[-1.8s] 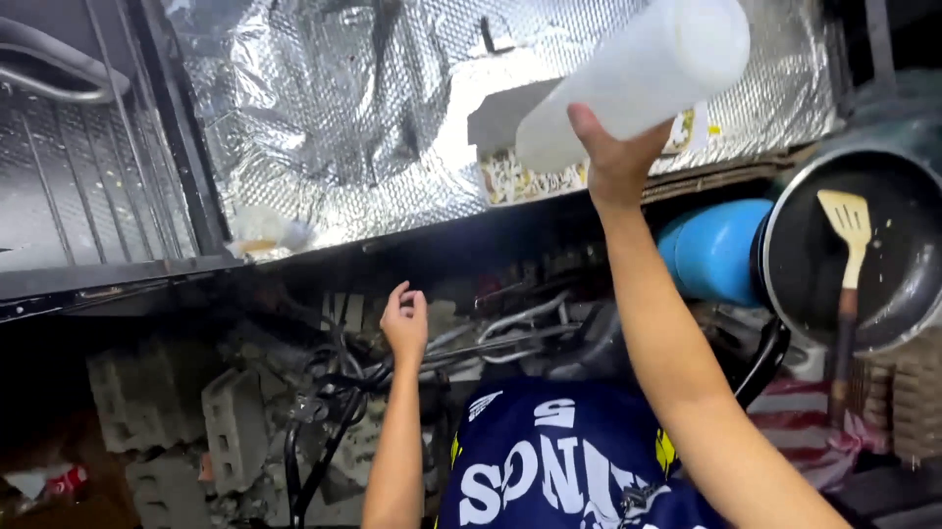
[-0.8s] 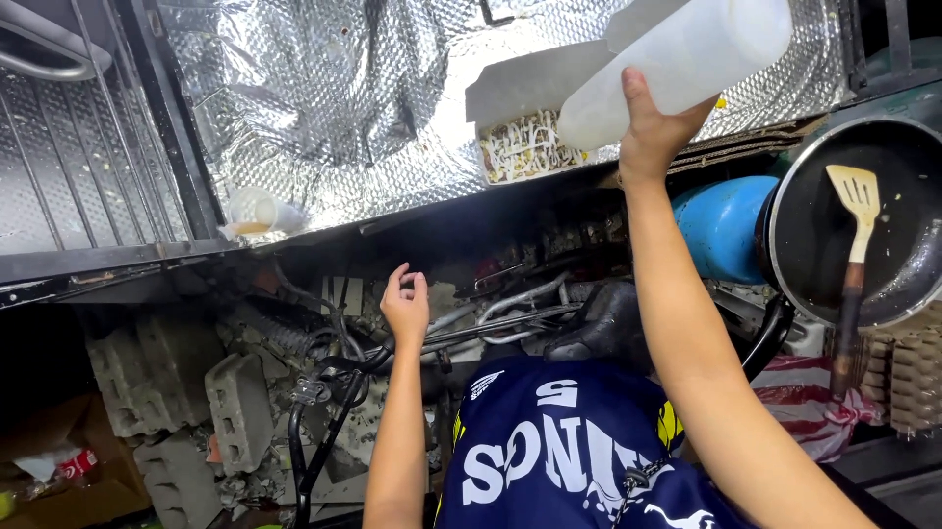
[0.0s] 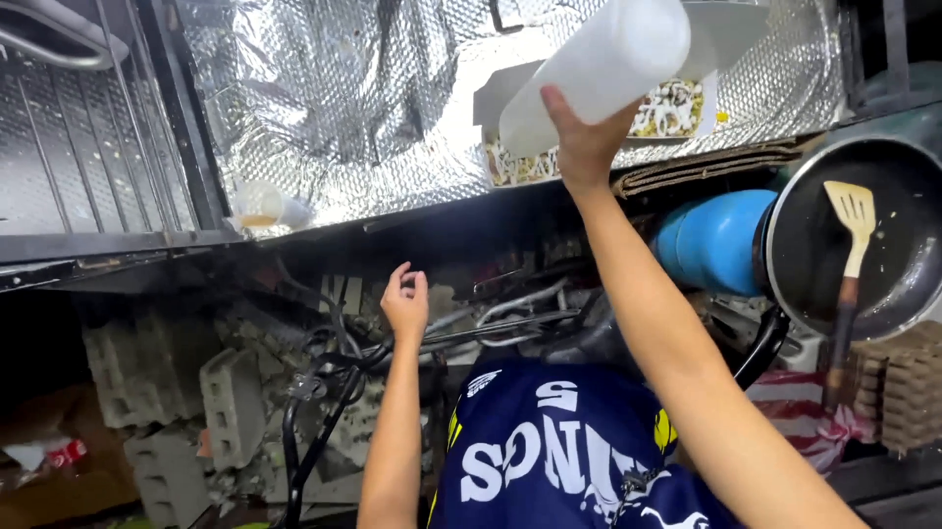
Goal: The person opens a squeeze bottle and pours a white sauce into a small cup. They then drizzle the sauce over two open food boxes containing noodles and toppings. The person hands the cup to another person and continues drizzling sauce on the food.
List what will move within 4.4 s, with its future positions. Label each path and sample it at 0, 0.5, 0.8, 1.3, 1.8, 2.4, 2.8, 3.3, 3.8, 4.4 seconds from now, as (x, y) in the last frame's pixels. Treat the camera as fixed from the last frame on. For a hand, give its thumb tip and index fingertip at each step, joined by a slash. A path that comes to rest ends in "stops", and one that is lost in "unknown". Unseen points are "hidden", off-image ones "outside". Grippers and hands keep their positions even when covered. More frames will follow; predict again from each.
large white squeeze bottle: (595, 73) (627, 76) (711, 67) (612, 72) (744, 125) (608, 73) (694, 66) (642, 90) (654, 68) (692, 87)
left hand: (416, 280)/(407, 268) (417, 281)/(409, 270) (417, 281)/(409, 269) (416, 281)/(407, 270) (415, 281)/(406, 270) (415, 281)/(406, 269) (416, 281)/(408, 269) (415, 263)/(405, 251) (456, 144)/(435, 122) (409, 286)/(387, 278)
right hand: (547, 97)/(630, 68) (588, 79)/(660, 67) (638, 75)/(734, 61) (567, 82)/(639, 65) (613, 114)/(717, 95) (562, 86)/(641, 66) (633, 78)/(730, 64) (589, 106)/(673, 85) (602, 69)/(698, 63) (623, 99)/(724, 74)

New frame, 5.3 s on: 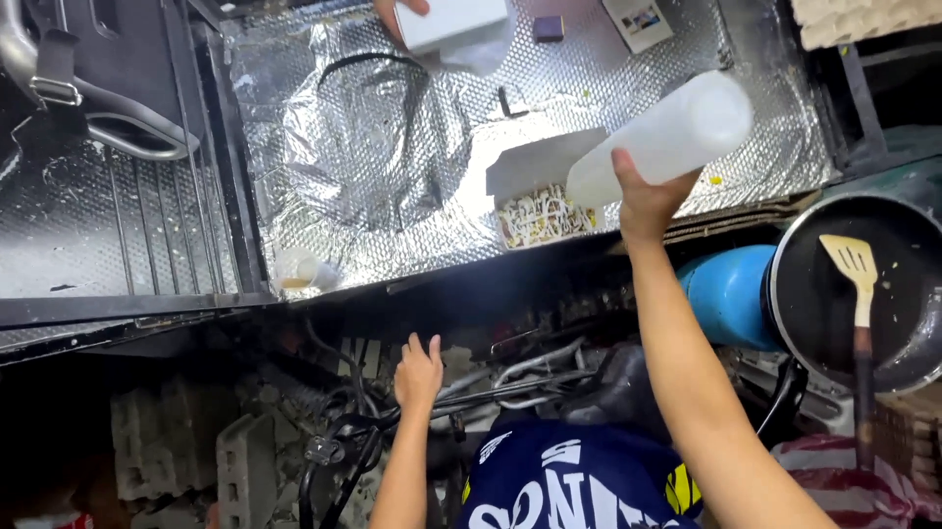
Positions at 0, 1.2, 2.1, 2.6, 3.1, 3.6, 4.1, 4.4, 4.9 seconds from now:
large white squeeze bottle: (662, 140) (648, 168) (573, 184) (659, 146) (641, 168) (668, 148) (685, 172) (696, 182) (682, 153)
right hand: (616, 155)/(689, 130) (608, 176)/(679, 154) (536, 199)/(593, 162) (600, 166)/(679, 133) (602, 179)/(670, 160) (628, 158)/(705, 140) (638, 172)/(714, 159) (718, 160)/(714, 170) (702, 146)/(671, 145)

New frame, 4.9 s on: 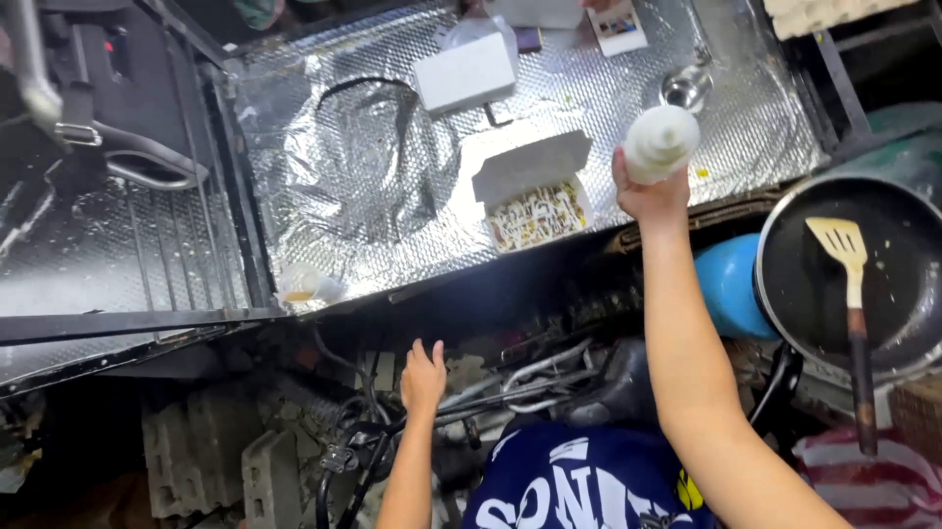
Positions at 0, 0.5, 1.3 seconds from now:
large white squeeze bottle: (658, 147) (673, 110) (665, 116)
left hand: (437, 342)/(419, 345) (427, 340)/(413, 339) (361, 349)/(416, 298)
right hand: (677, 139)/(648, 140) (659, 131)/(635, 138) (702, 175)/(654, 194)

